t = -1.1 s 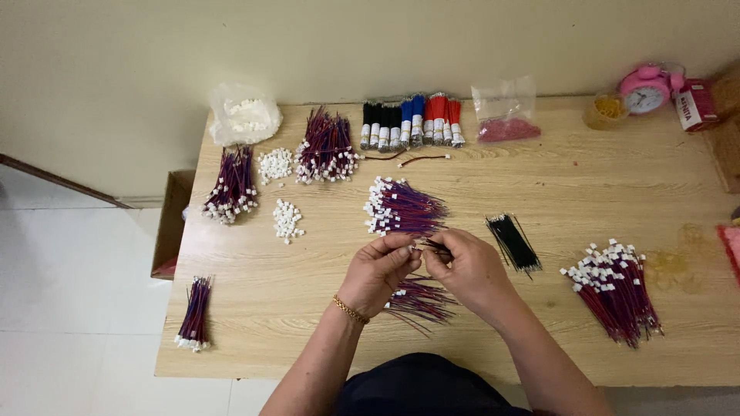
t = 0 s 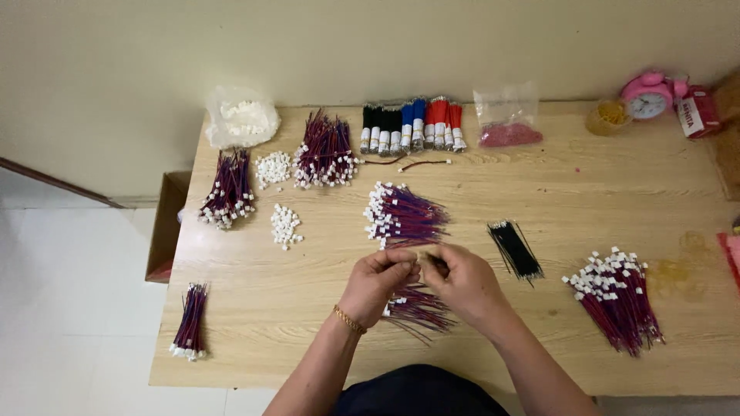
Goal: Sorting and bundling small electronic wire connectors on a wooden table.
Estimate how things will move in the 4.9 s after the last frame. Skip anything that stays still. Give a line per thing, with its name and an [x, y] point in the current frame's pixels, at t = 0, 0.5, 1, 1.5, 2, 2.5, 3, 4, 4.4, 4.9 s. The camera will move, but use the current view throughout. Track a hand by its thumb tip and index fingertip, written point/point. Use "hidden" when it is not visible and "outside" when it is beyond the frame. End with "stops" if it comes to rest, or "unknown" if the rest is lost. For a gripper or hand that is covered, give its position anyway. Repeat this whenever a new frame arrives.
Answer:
small bunch of black wires: [437, 265] [429, 254] [425, 258] [420, 256] [460, 228] [453, 228] [445, 232] [452, 259] [450, 265] [443, 264]
white connector with red and blue wires: hidden hidden hidden hidden hidden hidden [422, 227] [416, 258] [418, 260] [416, 264]
left hand: [412, 268]/[414, 260] [406, 264]/[408, 255] [403, 266]/[405, 258] [399, 273]/[400, 265] [396, 217]/[396, 210] [393, 208]/[395, 210] [414, 231]/[419, 225] [405, 261]/[412, 252] stops
right hand: [415, 263]/[420, 261] [415, 257]/[420, 258] [409, 261]/[415, 264] [414, 263]/[415, 269] [452, 227]/[451, 237] [442, 230]/[442, 230] [433, 233]/[430, 230] [427, 269]/[432, 257] [422, 271]/[429, 261] [425, 269]/[429, 265]

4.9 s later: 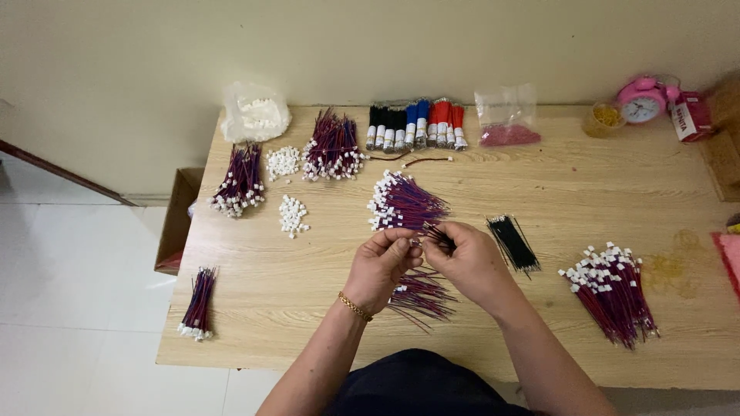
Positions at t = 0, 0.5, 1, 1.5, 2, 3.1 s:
small bunch of black wires: [442, 239] [442, 238] [438, 240] [426, 252] [424, 251] [456, 224]
white connector with red and blue wires: [416, 242] [416, 240] [417, 242] [410, 254] [409, 264] hidden
left hand: [405, 240]/[411, 235] [405, 238]/[412, 233] [407, 240]/[413, 234] [402, 257]/[406, 254] [400, 265]/[402, 263] [386, 212]/[384, 207]
right hand: [425, 243]/[429, 241] [427, 246]/[430, 242] [423, 242]/[431, 240] [410, 257]/[418, 259] [418, 252]/[417, 258] [440, 226]/[436, 224]

